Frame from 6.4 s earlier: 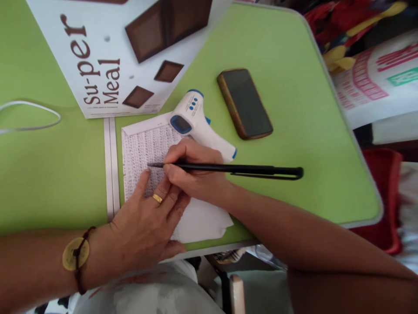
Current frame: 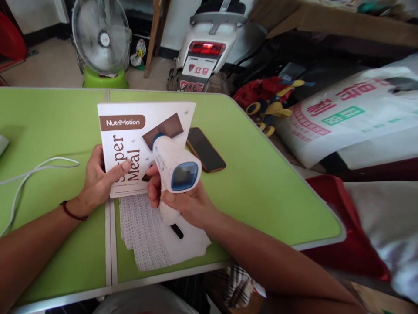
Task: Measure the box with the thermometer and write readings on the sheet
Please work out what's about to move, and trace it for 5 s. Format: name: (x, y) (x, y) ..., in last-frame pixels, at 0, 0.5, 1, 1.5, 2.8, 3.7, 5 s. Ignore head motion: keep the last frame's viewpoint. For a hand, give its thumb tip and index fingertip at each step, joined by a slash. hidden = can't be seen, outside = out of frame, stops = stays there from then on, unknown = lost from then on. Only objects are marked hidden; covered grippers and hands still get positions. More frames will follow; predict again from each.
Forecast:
white NutriMotion box: (140, 147) (125, 126) (133, 128) stops
white and blue infrared thermometer: (174, 170) (165, 161) (165, 161) (166, 166) stops
black pen: (176, 229) (176, 229) (176, 229) (165, 194) (176, 190) (179, 191) (179, 190)
left hand: (130, 160)/(117, 150) (118, 150)/(102, 129) unknown
right hand: (157, 194)/(157, 190) (163, 174)/(169, 171) (165, 172)/(170, 159) (161, 182)/(149, 174) (151, 187)/(149, 190) (151, 189)/(151, 191) (153, 187)/(153, 189)

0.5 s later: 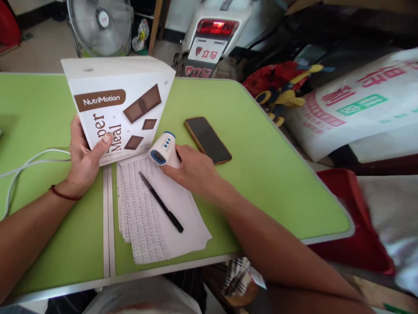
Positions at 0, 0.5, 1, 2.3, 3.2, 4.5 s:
white NutriMotion box: (121, 109) (130, 112) stops
black pen: (161, 202) (161, 202) (174, 188) (192, 185) (194, 186) (195, 185)
right hand: (163, 164)/(170, 160) (165, 161)/(171, 148) (161, 171)/(148, 163) (149, 178)/(148, 180) (150, 180)/(149, 181) (152, 178)/(152, 179)

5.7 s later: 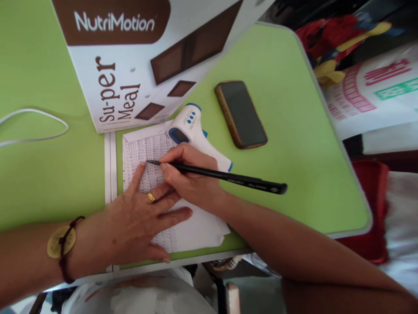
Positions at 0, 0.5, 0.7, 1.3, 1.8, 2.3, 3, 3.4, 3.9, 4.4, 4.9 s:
black pen: (217, 174) (217, 174) (219, 175) (220, 173) (225, 172) (223, 173) (227, 173) (218, 174) (218, 174) stops

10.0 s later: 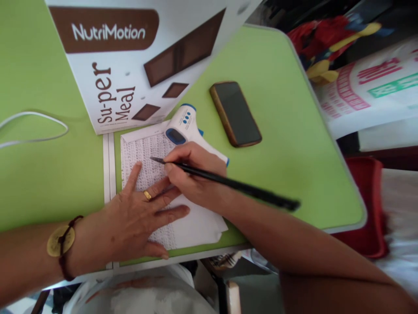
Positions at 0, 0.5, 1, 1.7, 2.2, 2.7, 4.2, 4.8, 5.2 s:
white NutriMotion box: (142, 61) (142, 61) (147, 84) (151, 106) (152, 106) (152, 106) (152, 106) (121, 47) (125, 54)
white and blue infrared thermometer: (191, 132) (191, 132) (185, 128) hidden hidden hidden hidden (218, 111) (190, 120)
black pen: (225, 181) (171, 184) stops
right hand: (168, 165)/(163, 168) (177, 156)/(161, 147) (186, 144)/(191, 133) (235, 188)/(200, 172) (236, 184)/(197, 170) (232, 186)/(198, 175) (230, 186)/(195, 177) (192, 134)/(194, 125) (179, 137)/(189, 132)

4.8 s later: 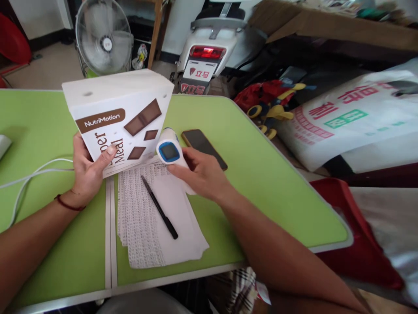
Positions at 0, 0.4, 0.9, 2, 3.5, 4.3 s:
white NutriMotion box: (120, 122) (122, 124) (129, 125) stops
black pen: (159, 208) (159, 208) (159, 208) (176, 186) (182, 186) (183, 185)
right hand: (165, 167)/(169, 161) (164, 169)/(173, 166) (152, 187)/(157, 175) (154, 178)/(149, 177) (149, 184)/(149, 186) (151, 182)/(151, 185)

